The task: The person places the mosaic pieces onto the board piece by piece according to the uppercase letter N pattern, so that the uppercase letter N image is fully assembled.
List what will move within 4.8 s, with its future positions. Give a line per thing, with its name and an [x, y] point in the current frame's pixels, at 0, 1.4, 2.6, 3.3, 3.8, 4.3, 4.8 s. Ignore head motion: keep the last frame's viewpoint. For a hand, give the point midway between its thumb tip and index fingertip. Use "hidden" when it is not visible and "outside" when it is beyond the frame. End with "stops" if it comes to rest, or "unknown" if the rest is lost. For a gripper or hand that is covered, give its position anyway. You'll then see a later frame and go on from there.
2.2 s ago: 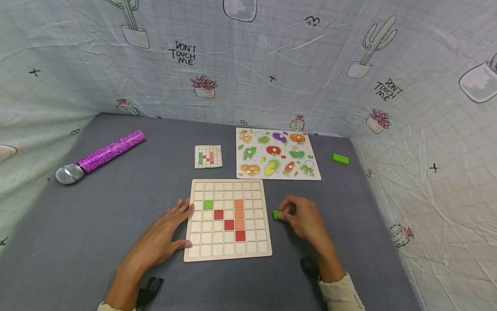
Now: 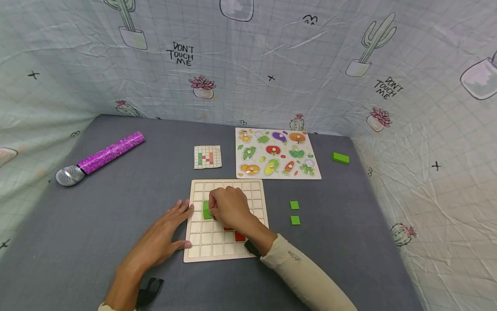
green square mosaic tile: [294, 205] [294, 205] [293, 209] [264, 210] [239, 218] [218, 223] [208, 225]
right hand: [209, 212] [248, 211] [291, 208] [265, 211] [240, 217] [219, 223] [209, 224]

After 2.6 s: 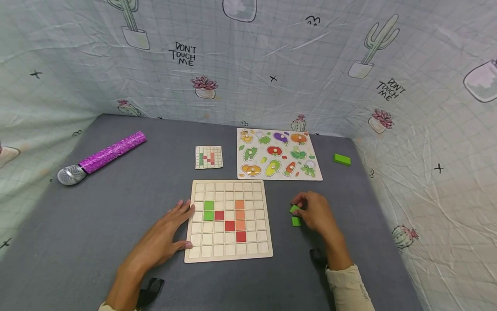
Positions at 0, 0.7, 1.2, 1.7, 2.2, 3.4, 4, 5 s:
green square mosaic tile: [294, 210] [265, 211] [240, 218] [220, 224] [209, 225] stops
right hand: [292, 209] [266, 212] [241, 218] [220, 224] [210, 224] [238, 219] [280, 217] [288, 223]

